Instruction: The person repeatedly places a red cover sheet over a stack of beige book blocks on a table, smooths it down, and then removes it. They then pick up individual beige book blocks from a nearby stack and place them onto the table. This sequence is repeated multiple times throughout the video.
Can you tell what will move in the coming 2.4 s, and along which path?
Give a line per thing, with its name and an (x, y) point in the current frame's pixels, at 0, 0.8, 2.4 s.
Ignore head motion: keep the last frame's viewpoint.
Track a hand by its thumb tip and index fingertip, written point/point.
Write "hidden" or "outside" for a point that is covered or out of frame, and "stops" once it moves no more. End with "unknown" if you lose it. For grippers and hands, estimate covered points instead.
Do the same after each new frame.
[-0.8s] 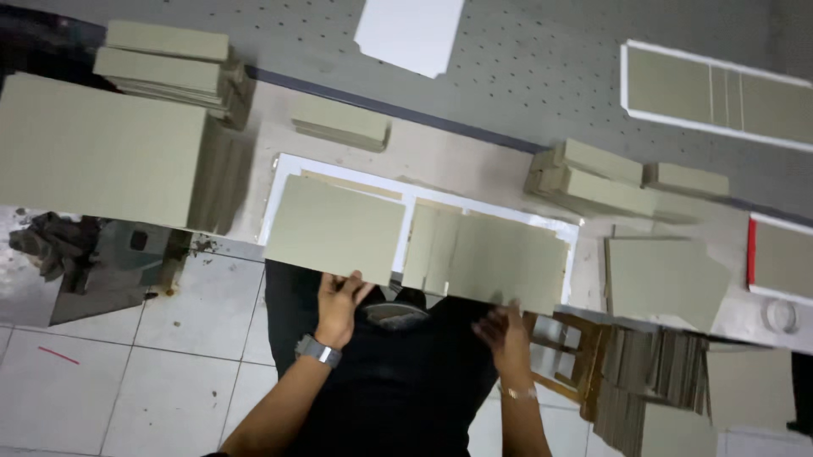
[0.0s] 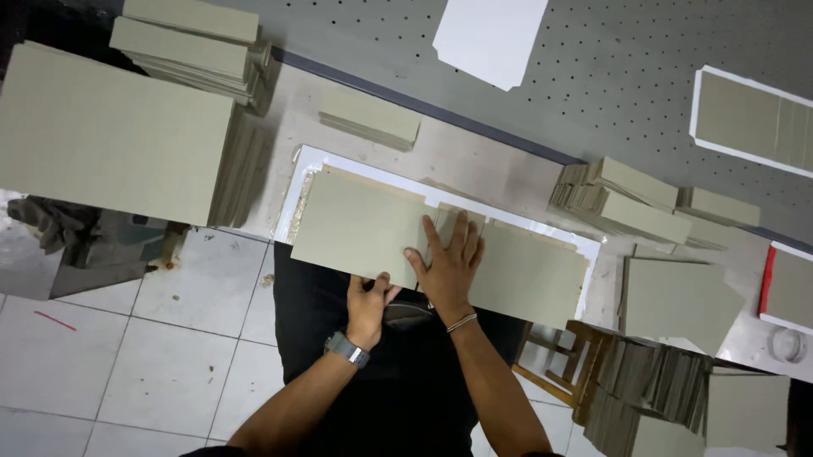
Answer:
cover sheet, red with white back: (490, 38) (529, 10) (563, 308)
beige cardboard panel: (360, 231) (330, 206) (330, 206)
left hand: (389, 270)/(379, 272) (391, 292)/(390, 283) (353, 220)/(352, 197)
right hand: (406, 250)/(426, 217) (471, 92)/(497, 59) (764, 328)/(773, 344)

